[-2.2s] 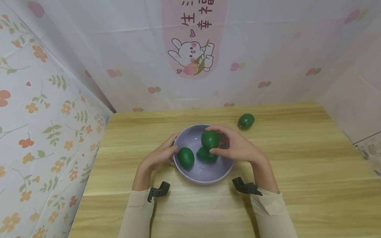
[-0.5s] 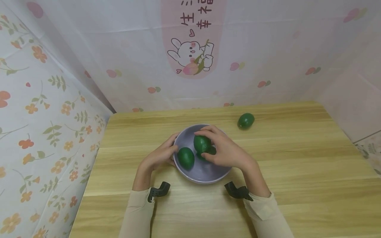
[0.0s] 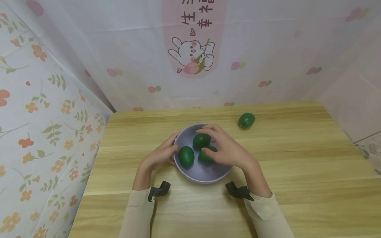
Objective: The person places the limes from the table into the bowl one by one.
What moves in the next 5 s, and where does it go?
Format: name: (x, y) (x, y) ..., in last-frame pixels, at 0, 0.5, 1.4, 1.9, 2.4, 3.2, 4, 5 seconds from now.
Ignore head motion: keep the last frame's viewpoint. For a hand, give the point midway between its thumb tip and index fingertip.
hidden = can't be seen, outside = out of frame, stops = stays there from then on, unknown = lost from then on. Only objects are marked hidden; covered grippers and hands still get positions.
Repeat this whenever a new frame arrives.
right hand: (202, 142) (203, 138) (209, 134) (215, 129) (229, 123) (239, 118) (241, 117) (244, 115)

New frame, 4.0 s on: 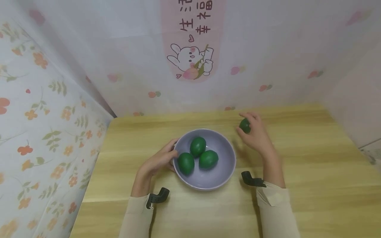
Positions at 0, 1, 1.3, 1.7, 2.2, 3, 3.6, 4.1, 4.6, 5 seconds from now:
right hand: (241, 122) (245, 120) (247, 123) stops

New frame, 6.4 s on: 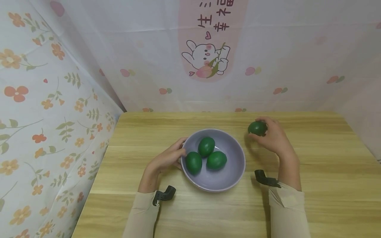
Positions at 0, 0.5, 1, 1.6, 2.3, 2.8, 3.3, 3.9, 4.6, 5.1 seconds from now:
green lime: (257, 129) (254, 128) (253, 127) (250, 125) (245, 126) (244, 126) (241, 128) (233, 132) (223, 136) (221, 136)
right hand: (255, 128) (254, 128) (252, 127) (249, 126) (245, 126) (244, 127) (241, 129) (233, 133) (223, 138) (222, 139)

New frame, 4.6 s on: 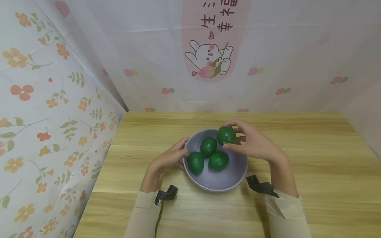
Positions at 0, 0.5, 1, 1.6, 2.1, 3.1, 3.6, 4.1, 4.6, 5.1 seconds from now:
green lime: (226, 136) (224, 136) (224, 137) (223, 138) (219, 141) (216, 143) (213, 161) stops
right hand: (226, 138) (224, 139) (223, 139) (221, 141) (218, 144) (215, 145) (215, 141) (216, 140) (219, 138) (229, 132)

